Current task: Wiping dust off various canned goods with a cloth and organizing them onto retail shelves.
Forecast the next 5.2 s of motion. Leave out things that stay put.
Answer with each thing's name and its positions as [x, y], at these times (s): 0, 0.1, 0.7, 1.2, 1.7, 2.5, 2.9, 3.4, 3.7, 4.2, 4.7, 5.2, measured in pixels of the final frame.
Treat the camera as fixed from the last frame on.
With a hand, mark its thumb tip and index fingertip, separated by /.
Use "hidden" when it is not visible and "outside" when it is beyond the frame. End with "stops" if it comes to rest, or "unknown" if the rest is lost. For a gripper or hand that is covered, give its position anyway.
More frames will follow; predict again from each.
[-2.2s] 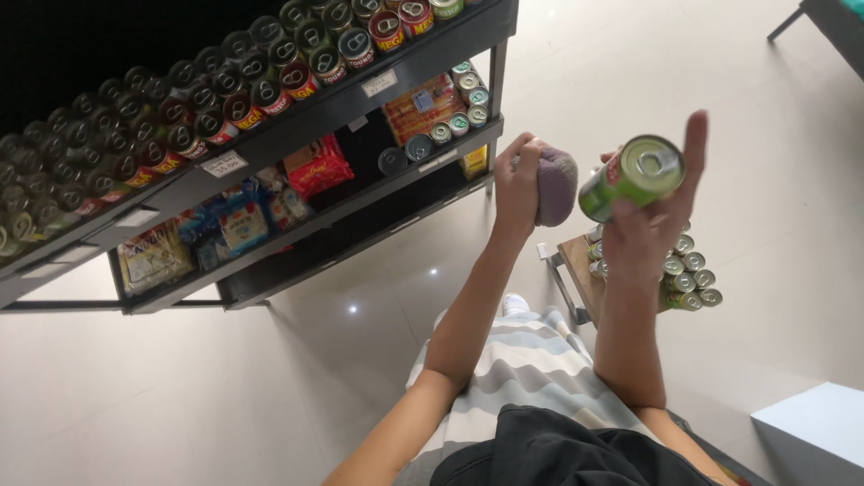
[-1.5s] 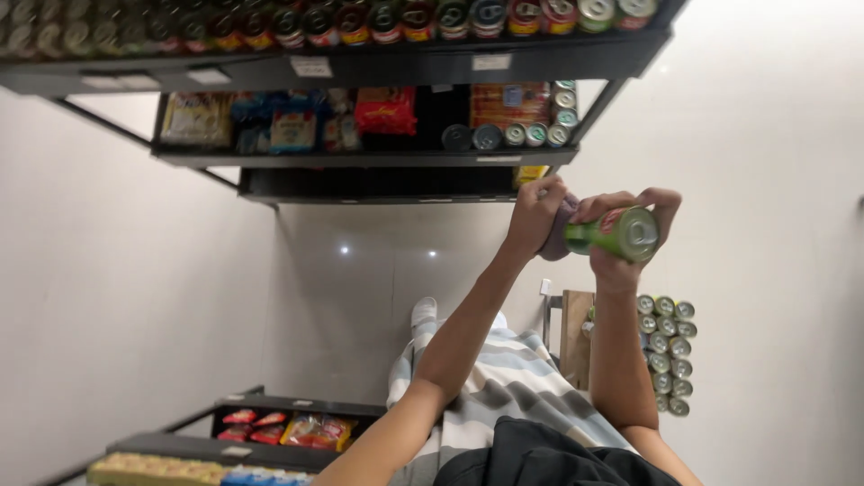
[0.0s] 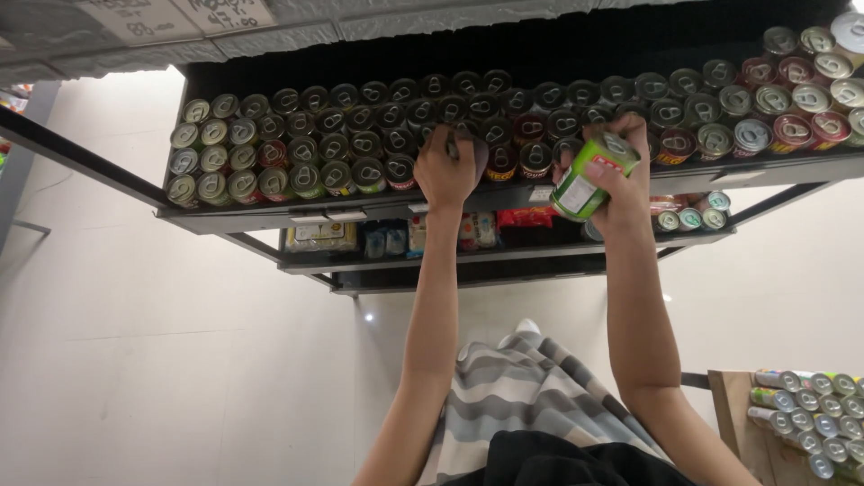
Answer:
purple-grey cloth: [468, 151] [468, 151] [468, 146] [467, 140] [470, 151] [825, 358] [789, 437] outside [860, 380] [768, 368] [826, 379] [862, 385]
green can with red logo: [594, 175] [588, 166] [536, 49] [527, 62] [533, 71] hidden hidden hidden hidden hidden hidden hidden
green and yellow can with orange picture: hidden hidden hidden hidden hidden [813, 464] [813, 464] [843, 482] outside [840, 398] outside outside
left hand: [460, 136]/[456, 128] [460, 135]/[454, 126] [454, 125]/[453, 123] [457, 122]/[453, 118] [456, 135]/[457, 136] [851, 339]/[839, 342] [818, 441]/[781, 427] outside outside [769, 335]/[775, 363] [840, 353]/[836, 359] outside
right hand: [589, 165]/[613, 127] [588, 156]/[613, 122] [526, 53]/[537, 6] [523, 69]/[526, 31] [559, 80]/[551, 67] outside [786, 460]/[827, 477] [835, 477]/outside outside [844, 401]/outside outside outside

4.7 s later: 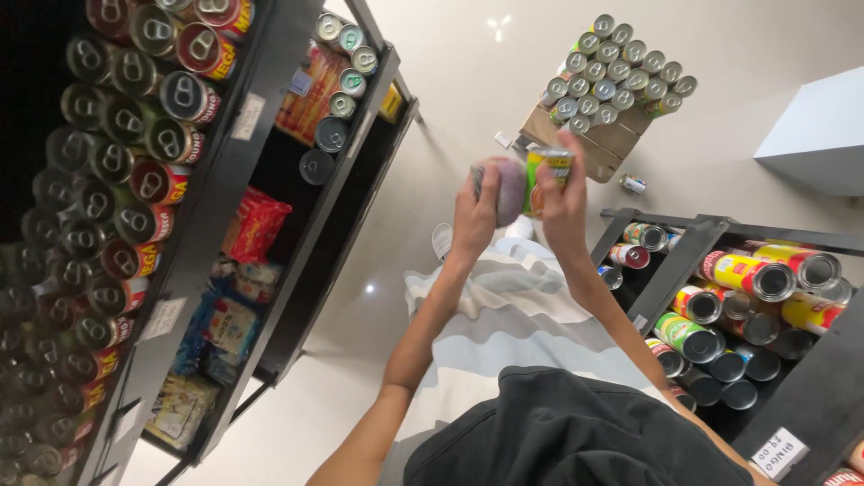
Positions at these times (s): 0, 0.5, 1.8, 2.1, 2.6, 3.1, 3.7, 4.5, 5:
purple-grey cloth: [502, 189] [521, 172] [541, 187] [560, 181] [521, 172] [537, 191] [518, 198] [385, 296] [51, 404]
green and yellow can with orange picture: [547, 181] [567, 177] [584, 210] [629, 176] [569, 197] [583, 184] [570, 196] [403, 266] [91, 287]
left hand: [486, 165]/[499, 156] [515, 150]/[534, 144] [548, 167]/[543, 166] [545, 162]/[554, 155] [501, 164]/[517, 154] [530, 165]/[544, 165] [492, 182]/[510, 175] [353, 288]/[375, 278] [33, 420]/[21, 397]
right hand: [543, 167]/[562, 135] [571, 166]/[581, 143] [562, 235]/[573, 183] [667, 169]/[620, 145] [547, 212]/[581, 151] [576, 200]/[611, 138] [599, 203]/[596, 147] [398, 296]/[412, 220] [107, 306]/[46, 241]

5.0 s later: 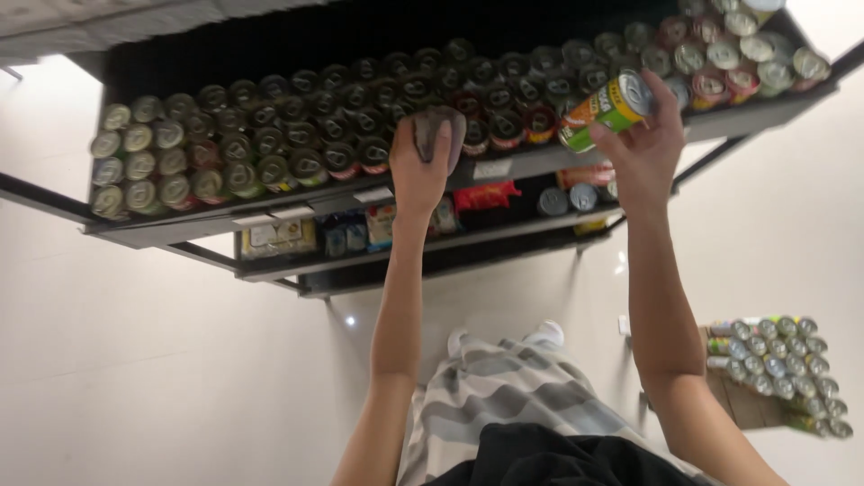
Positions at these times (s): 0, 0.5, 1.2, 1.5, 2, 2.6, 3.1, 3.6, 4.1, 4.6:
purple-grey cloth: [439, 135] [442, 129] [447, 128] [591, 208] [795, 375] [821, 378] [836, 348] outside outside outside
green and yellow can with orange picture: [606, 112] [506, 14] [536, 58] hidden hidden hidden hidden hidden hidden hidden
green and yellow can with orange picture: outside outside outside outside outside [808, 435] outside outside outside outside
left hand: [439, 130]/[424, 114] [450, 121]/[421, 104] [459, 123]/[438, 108] [605, 201]/[591, 195] [807, 392]/[791, 371] [838, 387]/[816, 371] [855, 345]/[836, 345] outside outside outside
right hand: [593, 127]/[642, 74] [489, 24]/outside [525, 65]/[528, 60] [643, 204]/[643, 186] [743, 360]/[747, 356] [765, 424]/[803, 447] outside outside outside outside

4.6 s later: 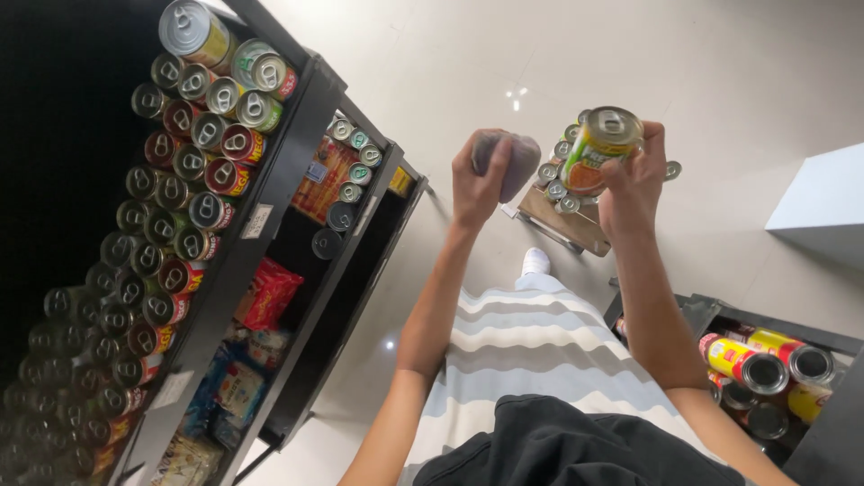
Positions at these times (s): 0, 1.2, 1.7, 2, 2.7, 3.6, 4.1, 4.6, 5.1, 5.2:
purple-grey cloth: [508, 162] [397, 221] [178, 306] [137, 286] [145, 306] [133, 314] [227, 300] [563, 192] [600, 185] [597, 179]
green and yellow can with orange picture: [599, 150] [393, 253] [258, 274] [198, 319] outside [55, 285] hidden hidden hidden hidden
left hand: [508, 144]/[507, 140] [383, 200]/[398, 198] [168, 305]/[158, 298] [140, 281]/[110, 281] [142, 303]/[116, 307] [129, 310]/[117, 314] [221, 296]/[210, 290] [573, 184]/[565, 177] [610, 182]/[601, 180] [607, 177]/[599, 174]
right hand: [591, 169]/[622, 130] [427, 233]/[395, 179] [302, 240]/[276, 183] [245, 276]/[224, 214] [35, 274]/outside [77, 250]/[79, 250] [328, 219]/[321, 220] [621, 194]/[622, 190] [626, 181]/[656, 173] [627, 178]/[654, 171]

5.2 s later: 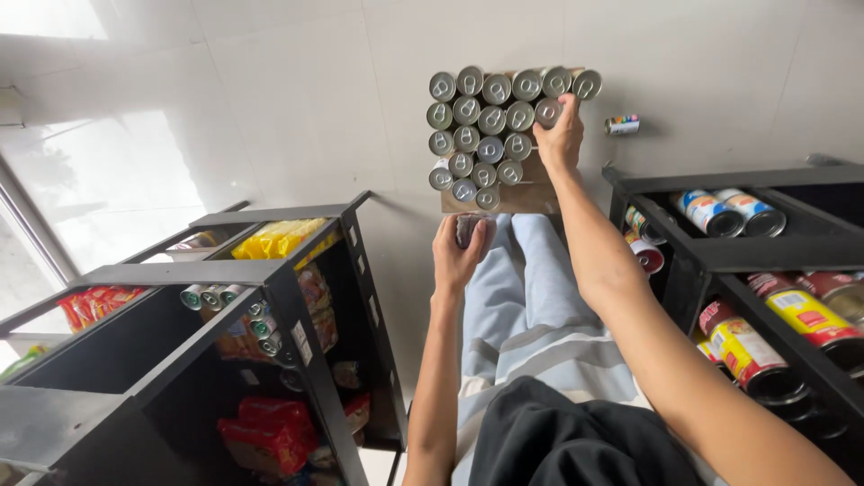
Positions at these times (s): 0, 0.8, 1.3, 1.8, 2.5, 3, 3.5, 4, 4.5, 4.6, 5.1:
purple-grey cloth: [473, 229] [407, 335] [368, 412] [326, 370] [304, 434] [309, 432] [332, 443] outside outside outside outside
green can with yellow band: [548, 113] [478, 378] [453, 462] [416, 468] outside outside outside outside outside outside outside
left hand: [482, 223]/[473, 217] [406, 331]/[404, 301] [354, 408]/[359, 391] [263, 375]/[304, 332] [228, 448]/[297, 402] [243, 443]/[302, 403] [301, 460]/[326, 419] outside outside outside outside
right hand: [534, 121]/[562, 97] [465, 344]/[462, 289] [458, 409]/[420, 387] [404, 466]/[418, 358] outside/[381, 410] outside outside outside outside outside outside

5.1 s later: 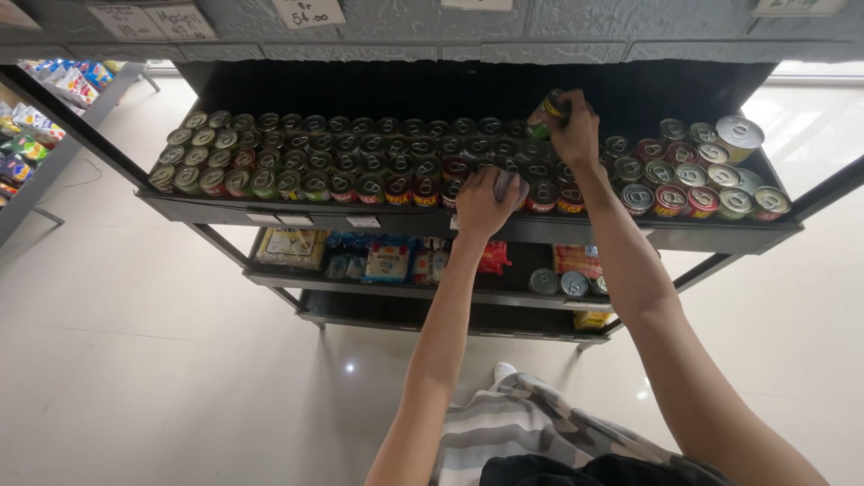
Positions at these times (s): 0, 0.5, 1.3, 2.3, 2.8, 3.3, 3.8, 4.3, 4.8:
purple-grey cloth: [509, 186] [507, 184] [549, 227] outside outside outside outside outside outside
left hand: [515, 181]/[501, 171] [513, 177]/[499, 170] [552, 221]/[540, 218] outside outside outside outside outside outside
right hand: [549, 112]/[563, 97] [535, 126]/[546, 110] [698, 313]/[690, 303] outside outside outside outside outside outside

